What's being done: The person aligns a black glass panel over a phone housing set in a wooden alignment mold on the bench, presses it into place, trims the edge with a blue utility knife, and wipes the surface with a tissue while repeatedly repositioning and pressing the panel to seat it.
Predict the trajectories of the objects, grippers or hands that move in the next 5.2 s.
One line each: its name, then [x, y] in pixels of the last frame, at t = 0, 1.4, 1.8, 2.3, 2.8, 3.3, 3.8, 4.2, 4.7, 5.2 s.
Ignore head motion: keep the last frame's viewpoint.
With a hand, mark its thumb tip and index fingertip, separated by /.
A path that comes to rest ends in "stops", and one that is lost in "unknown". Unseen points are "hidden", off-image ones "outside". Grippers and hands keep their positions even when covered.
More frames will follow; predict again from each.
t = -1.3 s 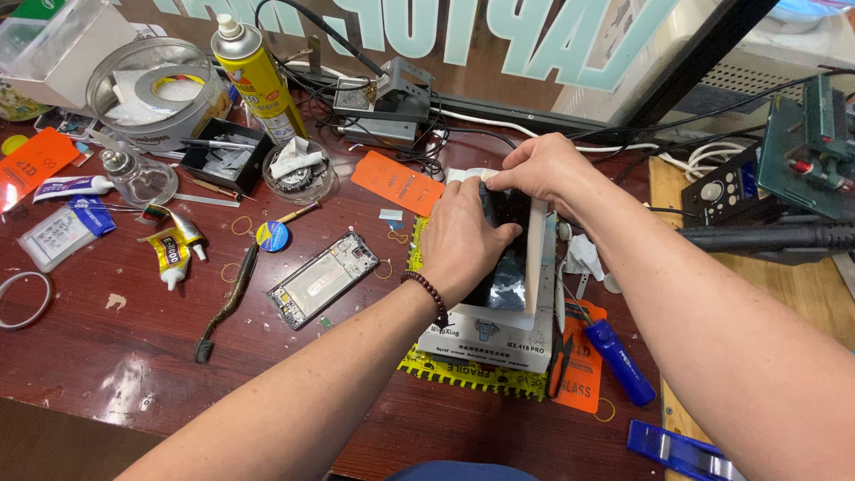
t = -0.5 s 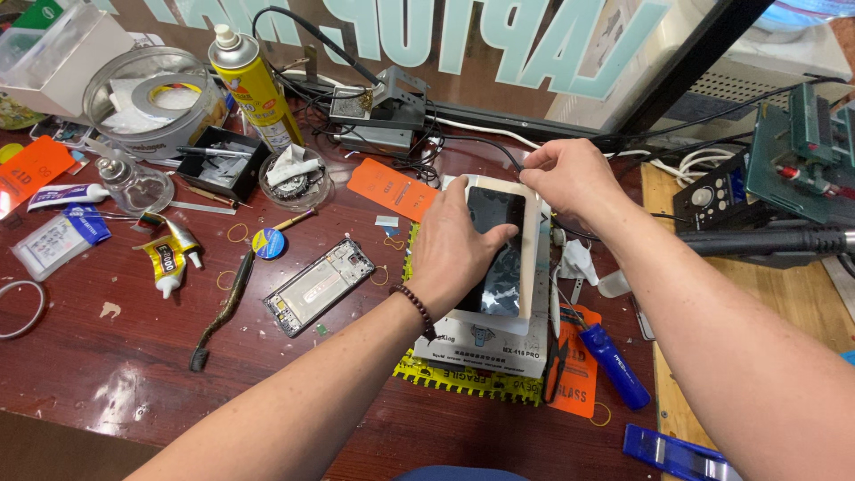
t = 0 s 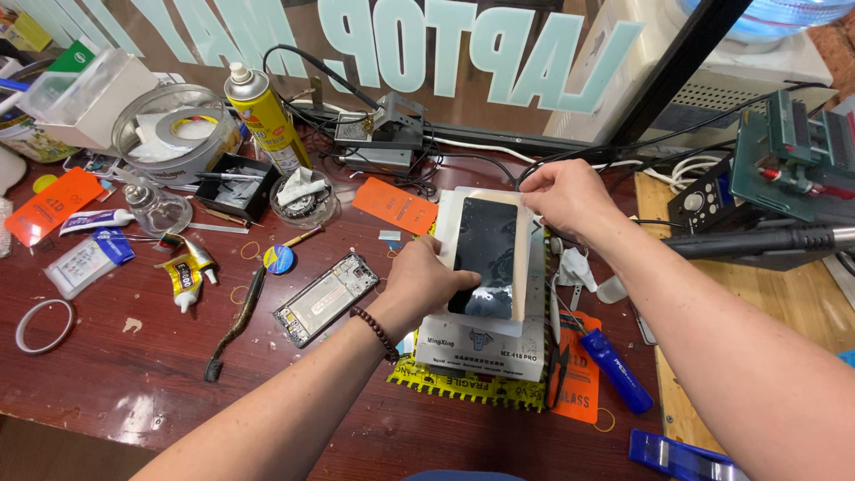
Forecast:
black phone screen panel with translucent backing sheet: [485, 258] [498, 188] [492, 192] [484, 204] [483, 197] stops
left hand: [475, 281]/[443, 260] [475, 193]/[479, 179] [457, 207]/[421, 183] [472, 219]/[434, 204] [491, 251]/[444, 217] [494, 250]/[458, 222] [475, 235]/[455, 221] [488, 240]/[464, 233] stops
right hand: [525, 202]/[525, 195] [518, 196]/[514, 191] [506, 197]/[502, 175] [503, 208]/[510, 180] [510, 250]/[537, 231] [512, 251]/[534, 225] [506, 247]/[525, 223] [498, 254]/[527, 227] [502, 250]/[527, 228] [505, 252]/[527, 230]

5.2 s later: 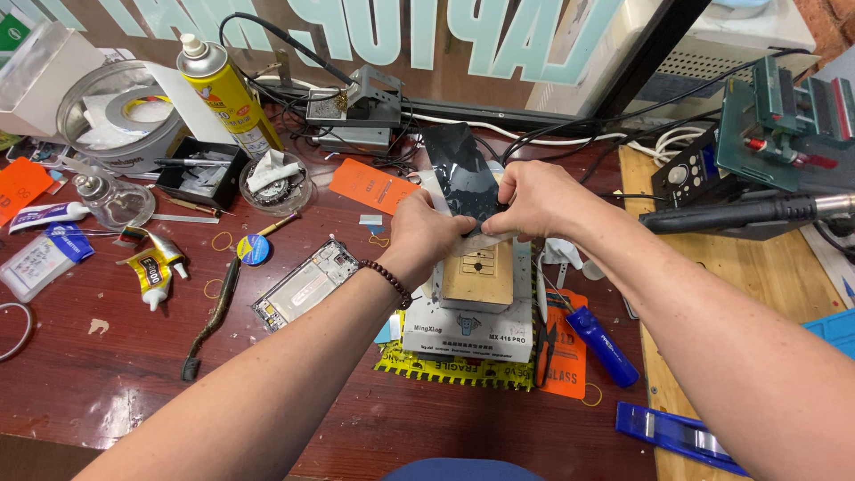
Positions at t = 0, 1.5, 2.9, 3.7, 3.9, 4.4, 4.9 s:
right hand: [491, 233]/[512, 209] [490, 232]/[510, 209] [489, 230]/[512, 210] [490, 230]/[511, 211] [496, 223]/[509, 210] [670, 216]/[669, 208] [585, 264]/[595, 249]

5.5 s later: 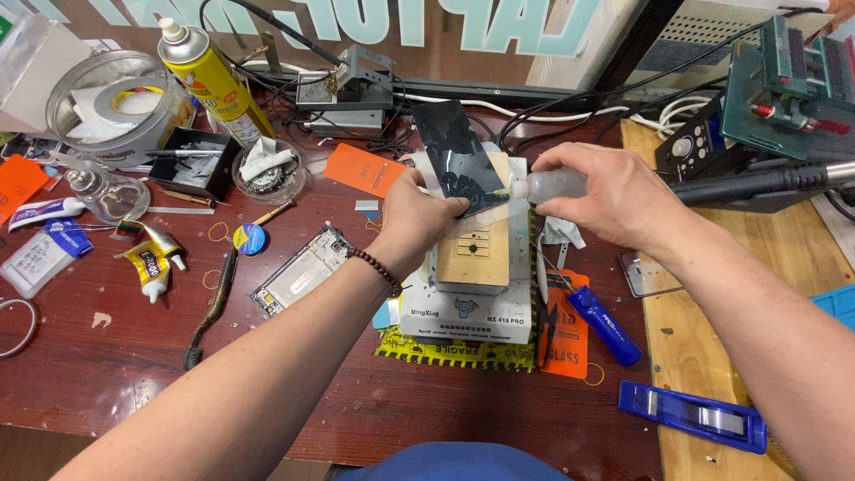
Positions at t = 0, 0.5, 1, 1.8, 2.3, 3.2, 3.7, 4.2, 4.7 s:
small translucent squeeze bottle: [549, 186] [546, 186] [535, 190] [561, 185] [620, 221] [615, 237] [612, 249] stops
crumpled white tissue: [561, 232] [561, 232] [561, 232] [561, 232] [561, 232] [561, 232] [561, 232] [553, 239] [527, 190]
right hand: [548, 209]/[542, 169] [548, 208]/[536, 169] [541, 209]/[526, 170] [557, 204]/[553, 168] [604, 219]/[624, 203] [493, 196]/[519, 176] [566, 167]/[568, 168] [554, 231]/[561, 227] [533, 185]/[524, 179]

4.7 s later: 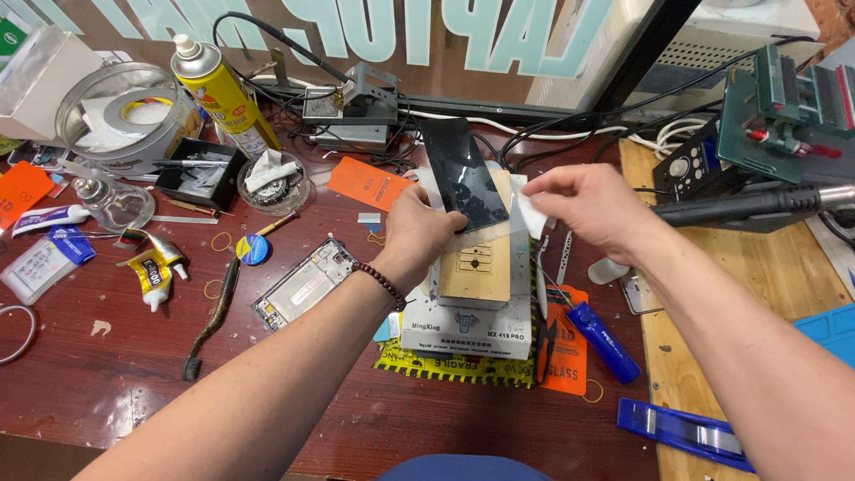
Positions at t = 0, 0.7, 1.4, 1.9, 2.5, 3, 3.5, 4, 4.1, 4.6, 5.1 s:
crumpled white tissue: [529, 207] [484, 236] [497, 227] [488, 227] [520, 206] [544, 260] stops
left hand: [464, 222]/[438, 208] [472, 221]/[443, 204] [472, 220]/[442, 205] [469, 222]/[438, 204] [470, 220]/[442, 203] [470, 222]/[451, 208] [464, 200]/[455, 212] [468, 204]/[450, 201] [469, 204]/[449, 201] [469, 204]/[453, 203] [470, 203]/[455, 204]
right hand: [533, 200]/[524, 195] [484, 223]/[494, 215] [497, 217]/[507, 210] [486, 220]/[493, 215] [508, 209]/[514, 201] [512, 198]/[525, 208] [488, 206]/[510, 207] [496, 207]/[509, 205] [500, 207]/[508, 202] [503, 217]/[512, 191] [496, 217]/[512, 193]

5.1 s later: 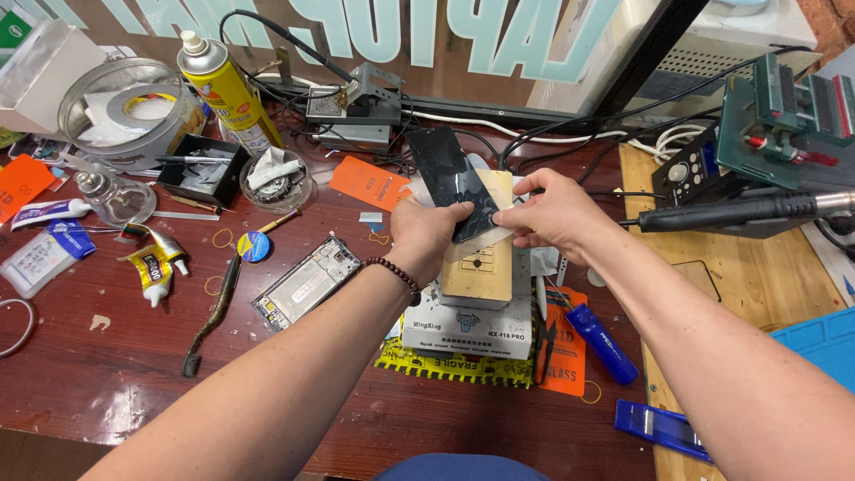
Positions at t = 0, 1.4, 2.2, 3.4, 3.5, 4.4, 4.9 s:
blue-handled tool with thin metal shaft: [601, 343] [601, 343] [604, 330] [615, 305] stops
left hand: [470, 205]/[456, 205] [463, 213]/[395, 161] [460, 220]/[450, 188] [476, 230]/[444, 189] stops
right hand: [496, 219]/[512, 195] [582, 272]/[574, 256] [577, 283]/[571, 296] [551, 282]/[525, 248] stops

